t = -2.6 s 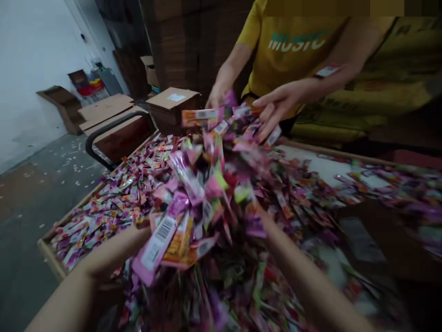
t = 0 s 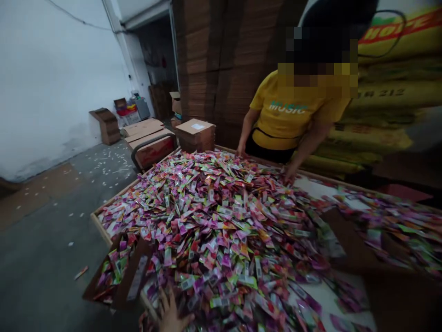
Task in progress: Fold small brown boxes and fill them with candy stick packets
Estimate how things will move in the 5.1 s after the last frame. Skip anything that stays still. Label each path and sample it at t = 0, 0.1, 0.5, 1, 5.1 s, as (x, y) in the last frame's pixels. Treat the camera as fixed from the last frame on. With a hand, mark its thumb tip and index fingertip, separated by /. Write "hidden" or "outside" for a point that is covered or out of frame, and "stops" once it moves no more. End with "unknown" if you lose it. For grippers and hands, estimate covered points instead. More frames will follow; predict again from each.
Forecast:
left hand: (191, 312)/(170, 286) outside/(176, 301) unknown

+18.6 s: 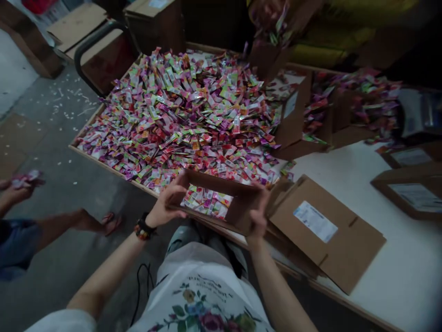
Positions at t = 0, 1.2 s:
small brown cardboard box: (218, 201) (197, 206)
left hand: (186, 217)/(190, 189) (194, 206)/(195, 182)
right hand: (250, 207)/(249, 183) (205, 232)/(196, 197)

